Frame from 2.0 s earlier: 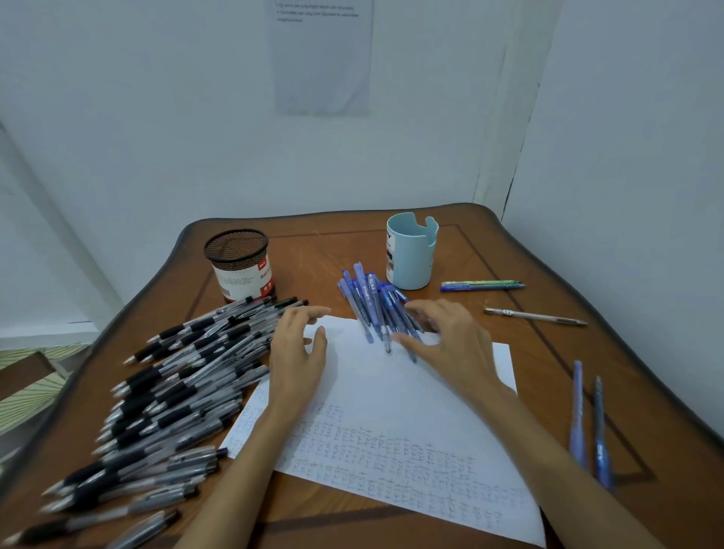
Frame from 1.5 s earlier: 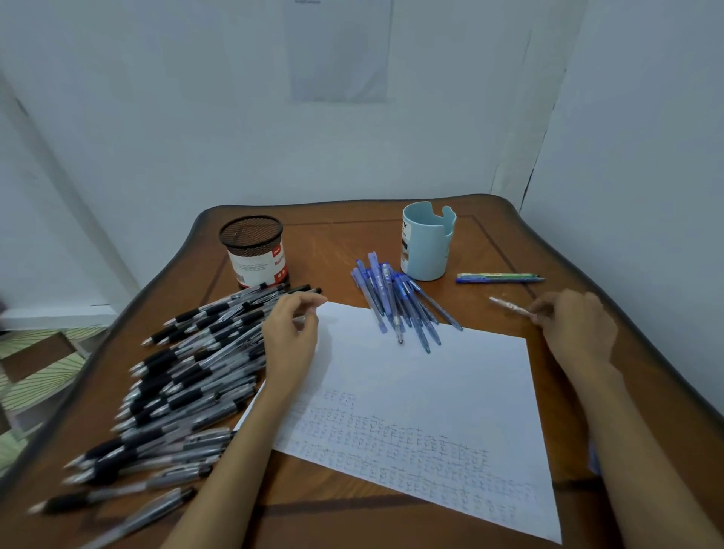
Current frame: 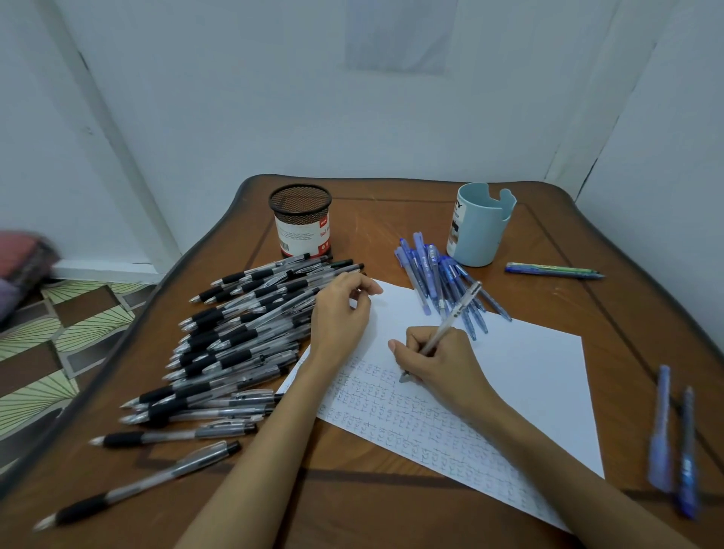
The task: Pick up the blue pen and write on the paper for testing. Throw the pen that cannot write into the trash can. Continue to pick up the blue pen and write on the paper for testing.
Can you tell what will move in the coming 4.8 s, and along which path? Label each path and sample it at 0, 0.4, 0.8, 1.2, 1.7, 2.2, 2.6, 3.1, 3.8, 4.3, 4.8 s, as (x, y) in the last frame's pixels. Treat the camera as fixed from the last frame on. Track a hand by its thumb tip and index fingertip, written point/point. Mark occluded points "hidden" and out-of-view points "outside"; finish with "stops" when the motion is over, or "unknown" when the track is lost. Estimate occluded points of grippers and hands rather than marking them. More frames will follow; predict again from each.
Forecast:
clear white pen: (442, 329) (443, 328) (445, 328) (455, 335) (411, 340) (131, 475) hidden hidden hidden hidden hidden
left hand: (359, 291)/(376, 292) (360, 293)/(378, 293) (360, 294)/(378, 293) (363, 292)/(385, 279) (358, 295)/(362, 268) (86, 378)/(81, 328) outside unknown
right hand: (390, 340)/(417, 368) (395, 340)/(420, 366) (398, 339)/(419, 367) (423, 308)/(403, 334) (388, 336)/(392, 309) (141, 466)/(146, 438) outside unknown

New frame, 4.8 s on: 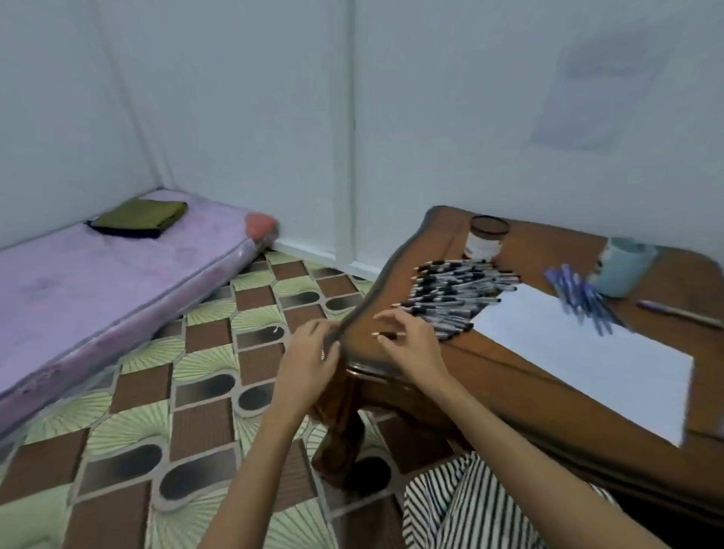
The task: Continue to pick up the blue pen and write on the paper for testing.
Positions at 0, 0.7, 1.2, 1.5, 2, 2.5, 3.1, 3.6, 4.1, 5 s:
translucent lavender-blue pen: outside outside outside (705, 372) (666, 333) (590, 302) (602, 299) (624, 305) (601, 301) (606, 320)
translucent blue pen cap: outside outside outside (722, 396) (670, 363) (557, 299) (574, 290) (620, 333) (584, 289) (578, 308)
left hand: (336, 342)/(340, 321) (564, 312)/(570, 300) (573, 319)/(579, 305) (571, 317)/(577, 305) (560, 300)/(567, 292) (551, 287)/(551, 297) (535, 279)/(541, 285) (524, 282)/(535, 283) (525, 286)/(537, 287) (525, 288)/(538, 290)
right hand: (378, 338)/(370, 321) (610, 331)/(607, 315) (692, 355)/(684, 341) (687, 360)/(698, 359) (657, 323)/(656, 327) (582, 286)/(565, 302) (581, 286)/(566, 287) (627, 279)/(616, 287) (593, 291)/(583, 303) (573, 311)/(585, 305)

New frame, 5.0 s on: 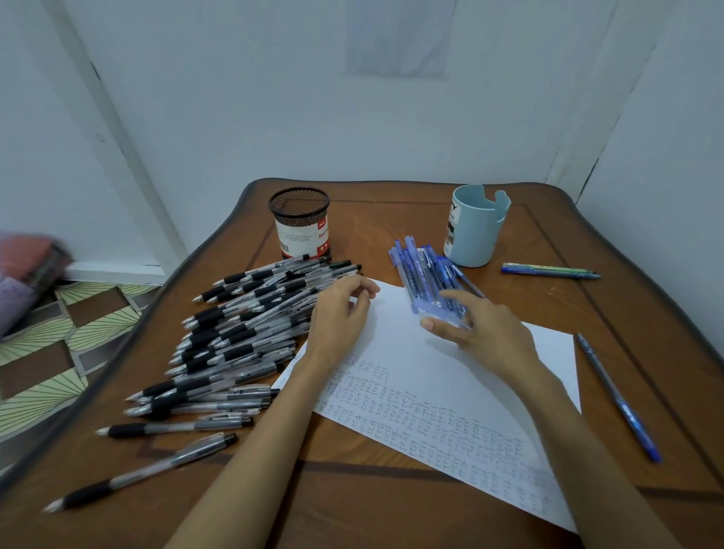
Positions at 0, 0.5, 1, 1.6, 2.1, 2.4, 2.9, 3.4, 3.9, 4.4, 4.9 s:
translucent lavender-blue pen: (464, 326) (480, 241) (428, 345) (409, 322) (410, 321) (411, 319) (415, 318) (515, 290) (544, 297) (506, 295) (477, 301)
translucent blue pen cap: (430, 309) (421, 296) (421, 296) (421, 296) (421, 296) (421, 296) (421, 296) (421, 296) (432, 291) (397, 295) (403, 301)
left hand: (360, 291)/(376, 290) (360, 293)/(378, 293) (358, 291)/(375, 290) (361, 293)/(377, 294) (361, 294)/(378, 296) (361, 295)/(378, 296) (361, 294)/(378, 297) (373, 296)/(389, 288) (424, 294)/(422, 288) (382, 301)/(390, 291) (391, 305)/(400, 297)
right hand: (423, 316)/(440, 294) (457, 273)/(444, 267) (369, 329)/(380, 334) (372, 337)/(404, 357) (381, 337)/(406, 354) (385, 337)/(409, 352) (387, 338)/(412, 351) (482, 279)/(472, 285) (475, 286)/(483, 289) (442, 285)/(447, 295) (425, 297)/(430, 300)

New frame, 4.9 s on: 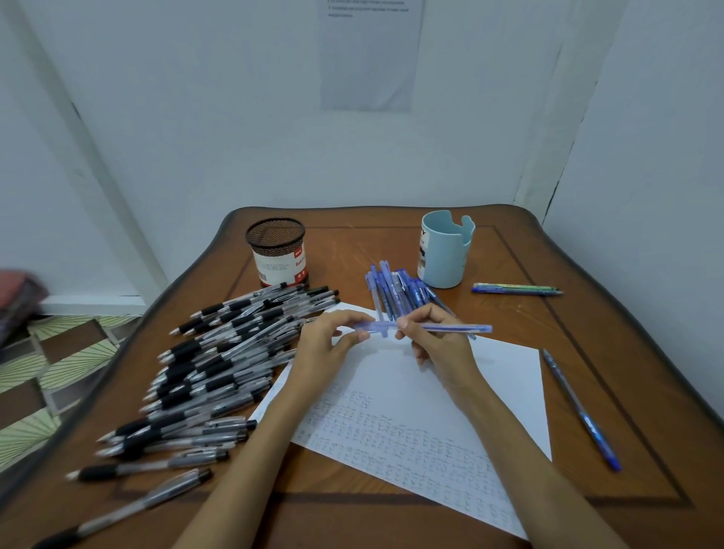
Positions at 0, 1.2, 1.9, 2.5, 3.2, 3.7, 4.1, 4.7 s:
translucent lavender-blue pen: (430, 328) (433, 301) (467, 321) stops
translucent blue pen cap: (372, 327) (426, 282) (463, 299) stops
blue pen with gray barrel: (581, 409) (581, 409) (580, 406) (553, 291) (474, 333) (464, 337) (398, 352) (404, 349)
left hand: (365, 330)/(373, 321) (353, 327)/(361, 311) (346, 325)/(360, 321) stops
right hand: (397, 320)/(401, 324) (415, 308)/(427, 290) (547, 383)/(562, 381) (522, 303)/(509, 275) (455, 341)/(452, 337) (451, 300)/(431, 333) (340, 365)/(380, 393) (367, 368)/(391, 383)

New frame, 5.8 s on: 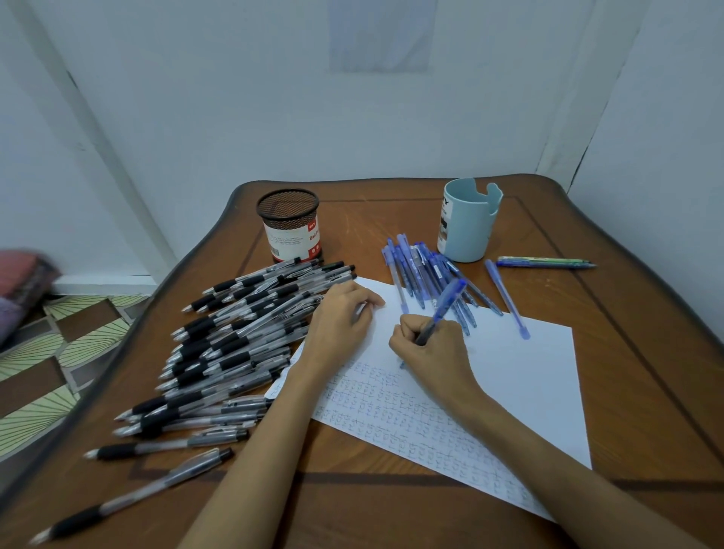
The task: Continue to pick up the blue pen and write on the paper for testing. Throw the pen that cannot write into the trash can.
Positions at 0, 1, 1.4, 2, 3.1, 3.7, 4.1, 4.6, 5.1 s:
blue pen with gray barrel: (433, 321) (452, 300) (454, 329) stops
green pen: (545, 260) (545, 260) (545, 260) (540, 251) (436, 335) (441, 331) (445, 332) (451, 328) (445, 336)
right hand: (395, 327)/(419, 354) (448, 278)/(426, 275) (524, 251)/(513, 228) (536, 254)/(538, 249) (400, 347)/(428, 364) (401, 337)/(428, 359) (404, 334)/(426, 358) (401, 317)/(409, 352) (413, 317)/(419, 307)

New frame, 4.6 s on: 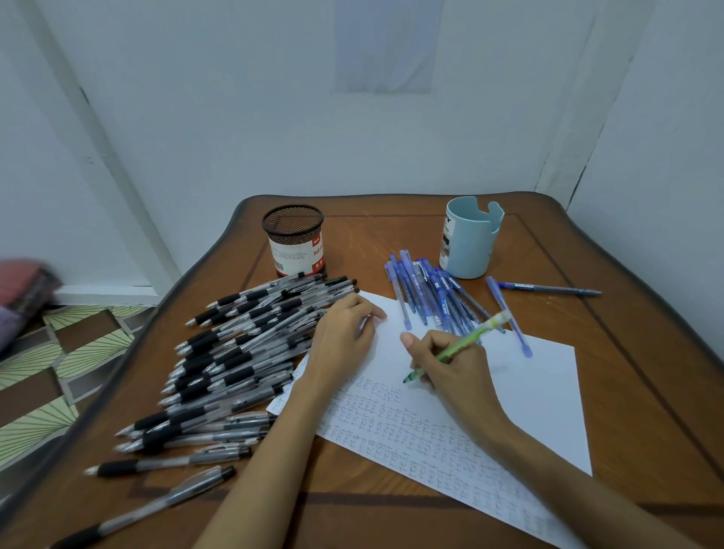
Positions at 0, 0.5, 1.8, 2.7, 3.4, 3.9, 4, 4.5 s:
green pen: (456, 346) (450, 355) outside hidden hidden hidden hidden hidden
left hand: (368, 314)/(383, 313) (364, 318)/(389, 317) outside unknown
right hand: (405, 334)/(412, 369) (416, 334)/(423, 324) outside unknown

